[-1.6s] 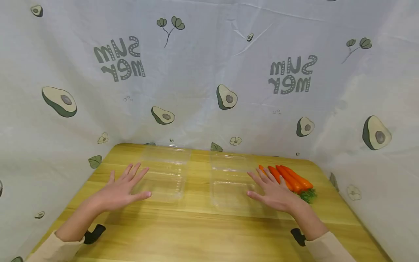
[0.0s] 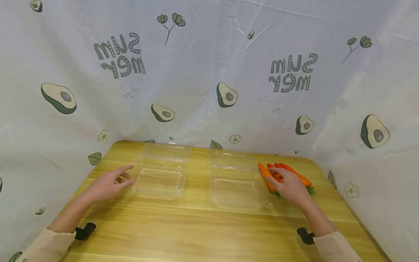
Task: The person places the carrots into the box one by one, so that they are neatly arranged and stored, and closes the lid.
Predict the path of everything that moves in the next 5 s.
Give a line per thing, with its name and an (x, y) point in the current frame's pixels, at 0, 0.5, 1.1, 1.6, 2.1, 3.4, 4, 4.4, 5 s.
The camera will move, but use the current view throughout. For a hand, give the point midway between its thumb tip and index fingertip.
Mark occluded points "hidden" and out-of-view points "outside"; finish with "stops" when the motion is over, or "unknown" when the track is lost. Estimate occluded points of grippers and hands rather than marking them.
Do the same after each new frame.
right hand: (276, 175) (282, 176) (284, 179) (284, 182) (285, 185) (282, 191) stops

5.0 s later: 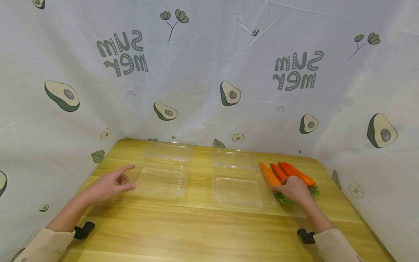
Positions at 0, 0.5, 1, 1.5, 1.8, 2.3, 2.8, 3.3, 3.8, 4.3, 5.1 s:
light orange carrot: (270, 177) (271, 175) (275, 170) (272, 163) (267, 160) (251, 155) (236, 152) (225, 152) (215, 152) (203, 156) (186, 160)
right hand: (286, 192) (287, 190) (290, 186) (288, 176) (283, 172) (267, 166) (253, 164) (242, 163) (232, 161) (220, 164) (204, 167)

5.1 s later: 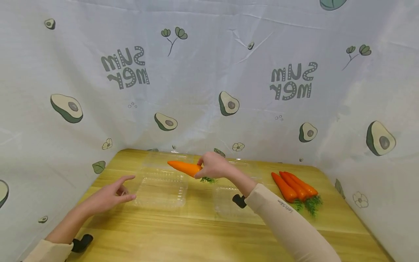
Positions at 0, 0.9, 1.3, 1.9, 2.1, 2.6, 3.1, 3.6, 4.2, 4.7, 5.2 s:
light orange carrot: (186, 168) (168, 173) (161, 176) (159, 178) stops
right hand: (203, 175) (188, 178) (182, 179) (181, 180) (182, 181) (181, 182) (182, 182) (188, 176) (209, 175) (228, 177) (246, 177)

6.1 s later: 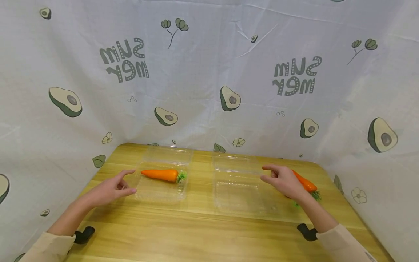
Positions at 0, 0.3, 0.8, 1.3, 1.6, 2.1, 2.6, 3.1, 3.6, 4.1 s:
right hand: (270, 174) (276, 175) (286, 179) (293, 183) (295, 184) (297, 186) (299, 187) (298, 191) (297, 195) (299, 196)

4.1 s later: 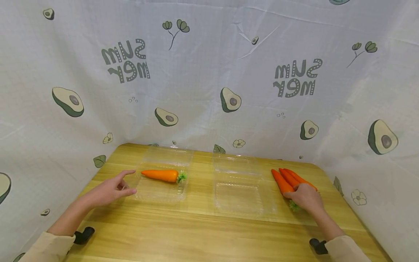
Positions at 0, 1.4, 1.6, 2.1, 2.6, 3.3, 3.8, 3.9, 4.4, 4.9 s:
dark orange carrot: (283, 183) (277, 176) (274, 173) (267, 168) (254, 165) (237, 161) (223, 162) (219, 163) (202, 164) (186, 169)
right hand: (299, 198) (294, 186) (291, 184) (283, 177) (270, 174) (255, 169) (240, 171) (236, 171) (219, 170) (205, 173)

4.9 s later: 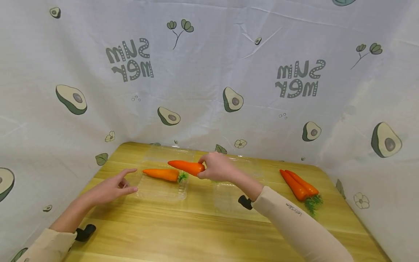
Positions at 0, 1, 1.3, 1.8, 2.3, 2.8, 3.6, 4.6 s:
dark orange carrot: (187, 167) (163, 175) (161, 177) (158, 181) (157, 183) (159, 184) (162, 185) (162, 185)
left hand: (143, 180) (143, 181) (143, 181) (143, 181) (143, 181) (144, 180) (144, 178) (172, 176)
right hand: (206, 172) (186, 179) (182, 181) (177, 184) (175, 186) (179, 186) (188, 180) (215, 178)

